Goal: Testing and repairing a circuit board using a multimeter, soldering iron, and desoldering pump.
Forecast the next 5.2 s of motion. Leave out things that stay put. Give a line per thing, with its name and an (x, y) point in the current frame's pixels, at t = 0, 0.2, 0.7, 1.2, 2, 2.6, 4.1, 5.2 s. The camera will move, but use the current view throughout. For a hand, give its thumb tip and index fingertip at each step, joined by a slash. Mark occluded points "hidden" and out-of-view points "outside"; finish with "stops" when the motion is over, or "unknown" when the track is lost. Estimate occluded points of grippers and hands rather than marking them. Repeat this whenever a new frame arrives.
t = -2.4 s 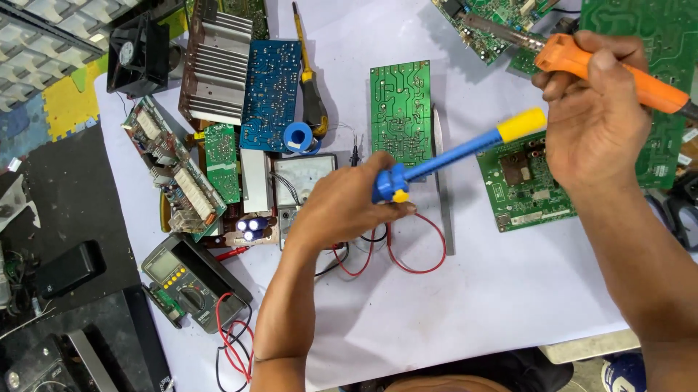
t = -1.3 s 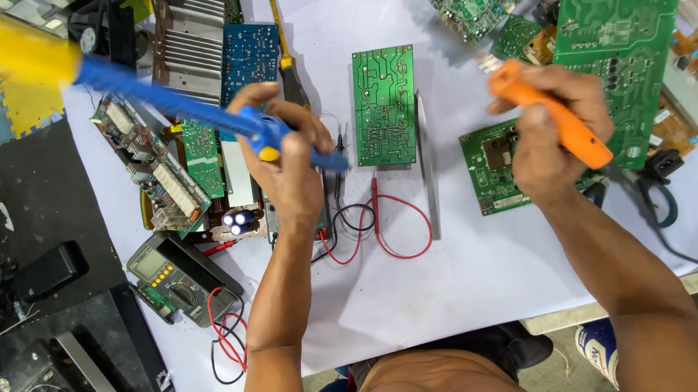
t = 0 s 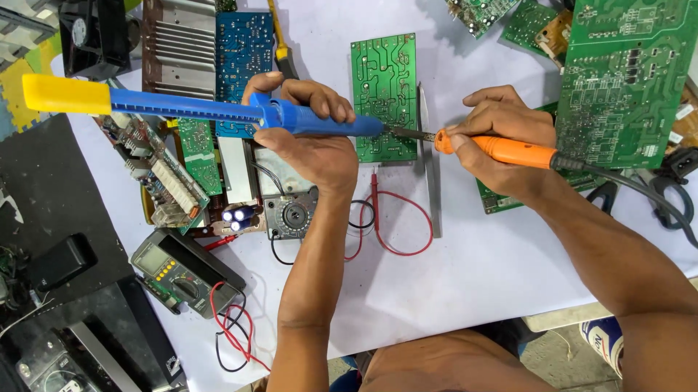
blue and yellow desoldering pump: (260, 112) (255, 112) (447, 187) (281, 97) (281, 107) (421, 179) (362, 131) (257, 110)
orange soldering iron: (485, 148) (504, 135) (475, 126) (526, 118) (505, 135) (498, 113) (677, 58) (490, 131)
left hand: (262, 141)/(284, 85) (257, 135)/(283, 89) (432, 195)/(446, 177) (266, 115)/(324, 76) (281, 131)/(301, 86) (403, 188)/(406, 174) (393, 156)/(370, 122) (250, 137)/(271, 79)
right hand: (454, 137)/(458, 139) (480, 119)/(480, 123) (480, 155)/(453, 108) (497, 103)/(491, 110) (478, 117)/(480, 128) (506, 128)/(476, 95) outside/(642, 37) (459, 121)/(464, 121)

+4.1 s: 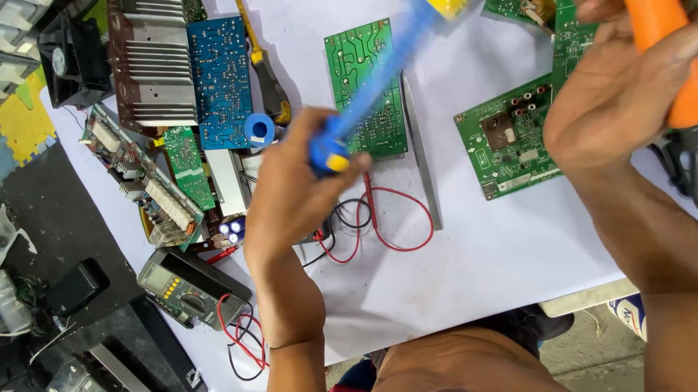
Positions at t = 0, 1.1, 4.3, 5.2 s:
blue and yellow desoldering pump: (336, 139) (215, 137) (316, 90) (308, 106)
orange soldering iron: (660, 27) (470, 124) hidden hidden
red multimeter probe: (369, 191) (369, 191) (369, 191) (432, 197)
black multimeter probe: (320, 155) (320, 155) hidden (352, 219)
left hand: (371, 162)/(344, 129) (208, 167)/(226, 103) (346, 171)/(337, 159) (367, 223)/(351, 225)
right hand: (692, 57)/(621, 6) (436, 116)/(442, 116) unknown

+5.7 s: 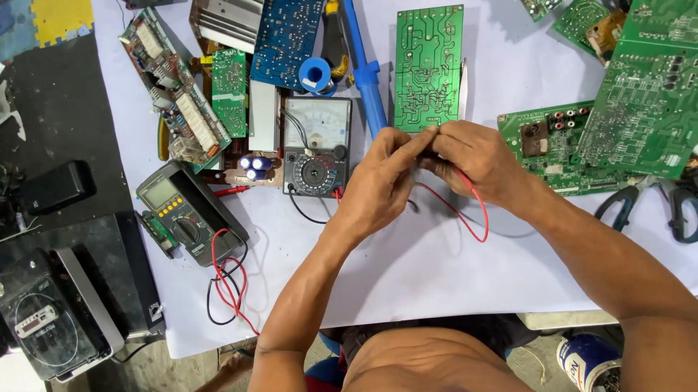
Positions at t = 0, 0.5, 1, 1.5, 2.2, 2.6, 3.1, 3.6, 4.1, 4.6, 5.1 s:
red multimeter probe: (460, 174) (465, 109) (459, 104) (450, 124) (451, 121) (451, 121) (453, 115) (452, 119) (459, 112) stops
black multimeter probe: (389, 144) (375, 118) (380, 117) (382, 126) stops
left hand: (414, 164)/(431, 131) (396, 115)/(396, 101) (401, 108)/(400, 103) (400, 104)/(401, 100) (402, 108)/(399, 104) (402, 109)/(401, 106) (402, 110)/(401, 109) (403, 110)/(401, 108) (405, 110)/(405, 108) stops
right hand: (422, 159)/(429, 151) (460, 105)/(438, 83) (423, 103)/(425, 94) (423, 112)/(422, 96) (423, 111)/(423, 92) (423, 110)/(422, 96) (428, 105)/(428, 94) (425, 108)/(424, 95) (432, 101)/(431, 91) stops

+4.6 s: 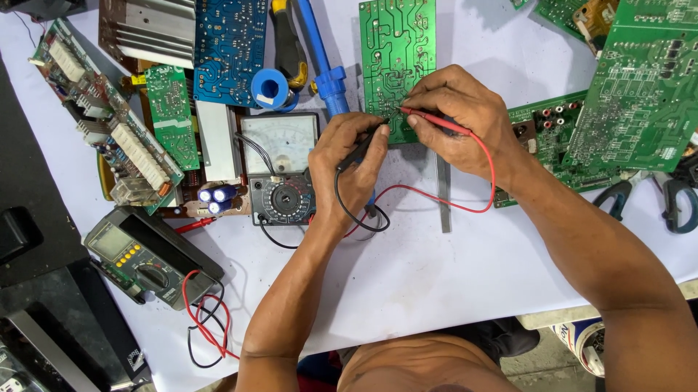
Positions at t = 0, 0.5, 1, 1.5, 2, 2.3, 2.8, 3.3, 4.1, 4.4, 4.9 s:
rectangular green circuit board: (398, 70) (398, 70) (398, 70) (398, 70) (398, 70) (383, 76) stops
red multimeter probe: (437, 120) (437, 117) (448, 119) (452, 111) (456, 107) (445, 120) (451, 115) (448, 111) (454, 107) stops
black multimeter probe: (358, 149) (356, 148) (357, 148) (356, 148) (356, 146) (359, 145) (359, 145) (358, 143) (362, 141) (365, 140) (369, 138)
left hand: (384, 131)/(383, 126) (384, 129)/(382, 124) (384, 129)/(381, 124) (383, 129)/(381, 123) (385, 128)/(381, 122) (390, 130)/(385, 118) (388, 130)/(384, 117) (385, 127)/(380, 113) (390, 128)/(383, 115) (390, 128)/(383, 113) (395, 126)/(387, 109)
right hand: (407, 115)/(404, 105) (408, 113)/(406, 100) (418, 110)/(418, 105) (419, 109)/(417, 103) (425, 101)/(424, 96) (412, 117)/(410, 106) (418, 113)/(415, 105) (416, 109)/(413, 98) (421, 103)/(419, 95) (421, 102)/(420, 97) (422, 98)/(419, 91)

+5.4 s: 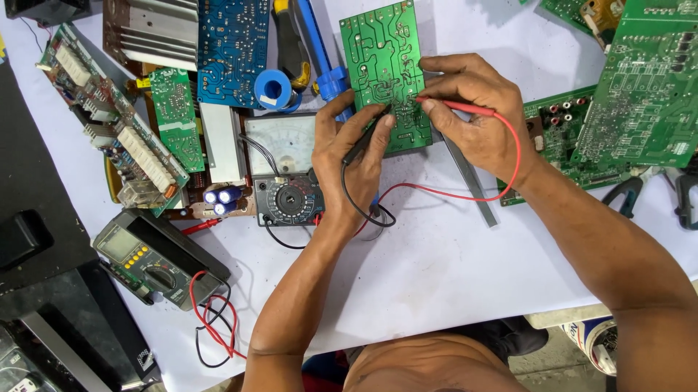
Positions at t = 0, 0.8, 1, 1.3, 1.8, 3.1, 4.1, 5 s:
red multimeter probe: (458, 106) (435, 111) (439, 111) (440, 117) (442, 120) (436, 128) (428, 136) (430, 138)
black multimeter probe: (363, 139) (358, 139) (357, 138) (354, 144) (347, 153) (338, 148) (328, 144) (325, 145)
left hand: (388, 123)/(381, 109) (383, 123)/(376, 107) (379, 122)/(372, 108) (379, 125)/(376, 117) (376, 131)/(372, 139) (373, 135)/(371, 141) (363, 131)/(363, 140) (363, 138)/(364, 143)
right hand: (423, 103)/(421, 94) (409, 108)/(409, 86) (412, 107)/(410, 87) (410, 114)/(409, 99) (409, 121)/(407, 107) (406, 128)/(402, 114) (394, 136)/(394, 123) (397, 142)/(393, 129)

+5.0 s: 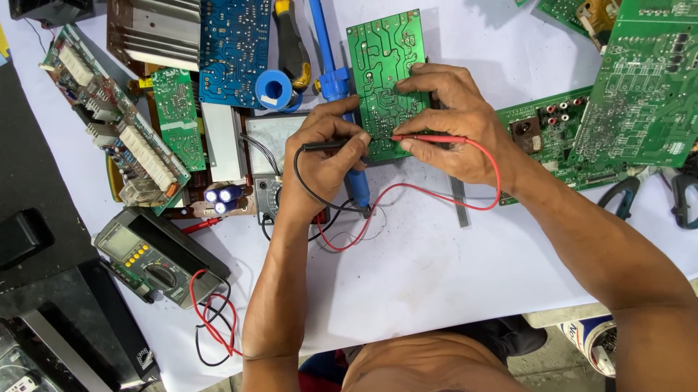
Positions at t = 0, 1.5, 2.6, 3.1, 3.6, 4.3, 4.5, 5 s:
red multimeter probe: (432, 138) (430, 135) (438, 132) (444, 127) (446, 127) (447, 130) stops
black multimeter probe: (327, 145) (322, 143) (338, 144) (337, 146) (352, 148) (348, 148) (349, 148) (358, 151)
left hand: (366, 138)/(367, 143) (358, 135)/(360, 139) (373, 136)/(372, 131) (376, 138)/(375, 131) (386, 141)/(385, 128) (384, 139)/(381, 128) (383, 141)/(381, 128) (391, 143)/(388, 131)
right hand: (398, 142)/(395, 130) (398, 137)/(396, 124) (404, 134)/(403, 119) (410, 137)/(406, 123) (415, 133)/(409, 120) (414, 134)/(410, 122) (416, 135)/(414, 128) (418, 131)/(415, 124)

